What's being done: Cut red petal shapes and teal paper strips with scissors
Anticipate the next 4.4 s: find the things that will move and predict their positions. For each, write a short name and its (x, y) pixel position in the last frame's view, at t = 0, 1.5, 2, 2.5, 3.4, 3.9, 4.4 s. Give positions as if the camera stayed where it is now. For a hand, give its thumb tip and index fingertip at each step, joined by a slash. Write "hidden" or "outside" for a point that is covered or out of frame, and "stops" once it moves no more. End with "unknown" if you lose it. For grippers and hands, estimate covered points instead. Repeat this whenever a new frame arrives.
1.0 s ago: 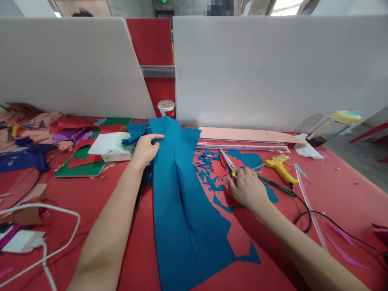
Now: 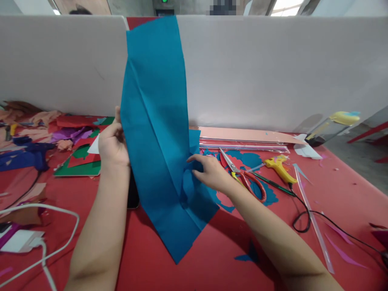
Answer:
wide teal paper strip: (161, 137) (191, 164) (194, 158) (192, 155) (177, 142) (186, 126) (211, 153)
left hand: (127, 126)/(119, 103) (147, 134)/(152, 128) (144, 129)/(148, 123) (154, 131)/(166, 127) (150, 125)/(169, 116) (137, 121)/(171, 113) (150, 128)/(136, 114)
right hand: (195, 170)/(188, 162) (208, 152)/(196, 151) (215, 142)/(208, 148) unknown

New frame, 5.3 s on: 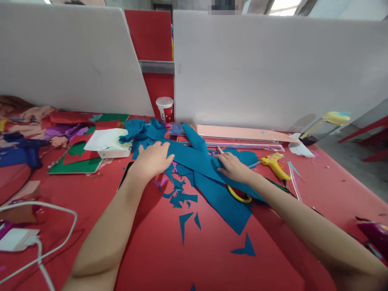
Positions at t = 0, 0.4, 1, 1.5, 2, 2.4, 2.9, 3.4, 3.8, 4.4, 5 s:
wide teal paper strip: (194, 158) (201, 142) (229, 130) stops
long teal paper strip: (219, 196) (219, 196) (209, 185) (193, 157) (186, 177) (181, 177) (181, 147) (184, 170) (186, 171) (183, 164) (187, 178)
left hand: (173, 154)/(170, 148) (180, 164)/(177, 164) (184, 169)/(183, 167) (195, 161)/(194, 139) (179, 165)/(191, 151) (182, 154)/(187, 146) (146, 124)/(155, 119) (164, 134)/(169, 126) (165, 139)/(165, 135) (165, 150)/(162, 135) (168, 150)/(173, 137)
right hand: (219, 167)/(213, 158) (227, 131)/(218, 136) (204, 170)/(207, 164) (198, 186)/(188, 181) (202, 205)/(194, 199) (203, 199)/(191, 191) (224, 196)/(215, 192) (208, 224)/(199, 224) (206, 235)/(196, 231) (205, 231)/(195, 227) (216, 189)/(218, 178)

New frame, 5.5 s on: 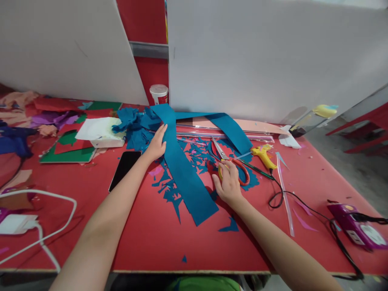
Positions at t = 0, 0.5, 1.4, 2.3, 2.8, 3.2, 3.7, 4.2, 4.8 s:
long teal paper strip: (181, 168) (182, 170) (184, 154) (183, 152) (181, 150) (179, 149) stops
red paper petal template: (212, 168) (212, 170) (190, 175) (191, 179) (196, 174) (194, 174) (194, 174) (199, 183) (200, 186)
left hand: (164, 142)/(168, 125) (171, 146)/(173, 131) (177, 158)/(180, 154) (183, 165)/(186, 154) (185, 168)/(187, 151) (184, 166)/(183, 149) (186, 169)/(183, 149) (191, 176)/(192, 153) (193, 178)/(194, 153)
right hand: (213, 175)/(216, 163) (213, 177)/(218, 159) (195, 212)/(188, 188) (196, 216)/(189, 193) (196, 209)/(191, 188) (195, 210)/(190, 188) (198, 205)/(190, 190) (211, 179)/(211, 169) (210, 179)/(212, 165)

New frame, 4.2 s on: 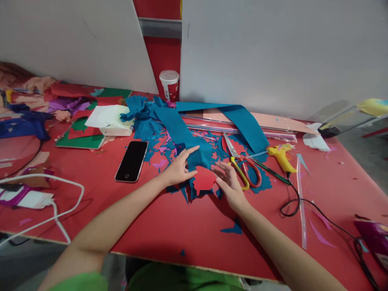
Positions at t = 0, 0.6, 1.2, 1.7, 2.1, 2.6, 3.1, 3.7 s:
left hand: (196, 172)/(199, 147) (198, 173)/(201, 148) (199, 163)/(191, 146) (207, 174)/(204, 174) (206, 171)/(201, 174) (204, 167)/(198, 172) (206, 172)/(202, 171) (205, 172)/(198, 174)
right hand: (217, 177)/(219, 166) (217, 177)/(221, 162) (217, 178)/(219, 166) (216, 177)/(217, 173) (215, 177)/(219, 182) (216, 176)/(222, 182) (215, 176)/(222, 184) (213, 179)/(209, 174)

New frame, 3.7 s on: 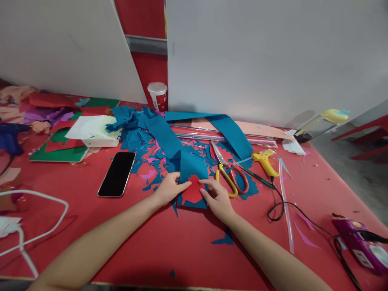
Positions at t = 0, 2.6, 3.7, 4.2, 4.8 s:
yellow and red scissors: (224, 166) hidden (245, 208) (243, 211) (240, 214)
red paper petal template: (193, 190) (186, 189) (187, 191) (186, 191) (181, 191)
left hand: (194, 182)/(188, 185) (191, 182)/(186, 177) (191, 184)/(189, 175) (190, 183)/(188, 174) (186, 185)/(183, 177)

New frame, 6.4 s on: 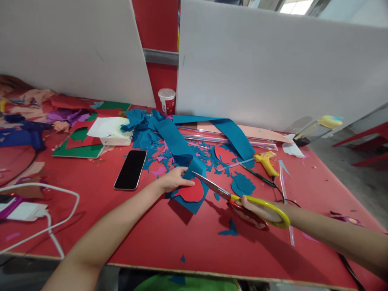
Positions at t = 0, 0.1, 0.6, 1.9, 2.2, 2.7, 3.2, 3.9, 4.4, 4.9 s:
yellow and red scissors: (240, 200) (240, 200) (240, 201) hidden (236, 199) (235, 199) (243, 194) (238, 184) (223, 179) (239, 181)
long teal paper strip: (181, 150) (180, 149) (181, 149) (181, 151) (180, 152) (180, 152) (175, 125) stops
red paper petal template: (192, 191) (192, 191) (190, 193) (190, 197) (191, 198) (191, 199) (189, 200) (202, 166) (200, 152) (210, 182)
folded teal paper square: hidden hidden hidden hidden hidden hidden (186, 217) (205, 186) (200, 174) (211, 195)
left hand: (197, 184)/(197, 176) (197, 185)/(197, 176) (196, 186)/(197, 179) (196, 191)/(197, 178) (196, 192)/(198, 181) (197, 192)/(199, 182) (196, 194)/(198, 185) (206, 155)/(202, 151) (200, 142)/(196, 142) (215, 171)/(214, 169)

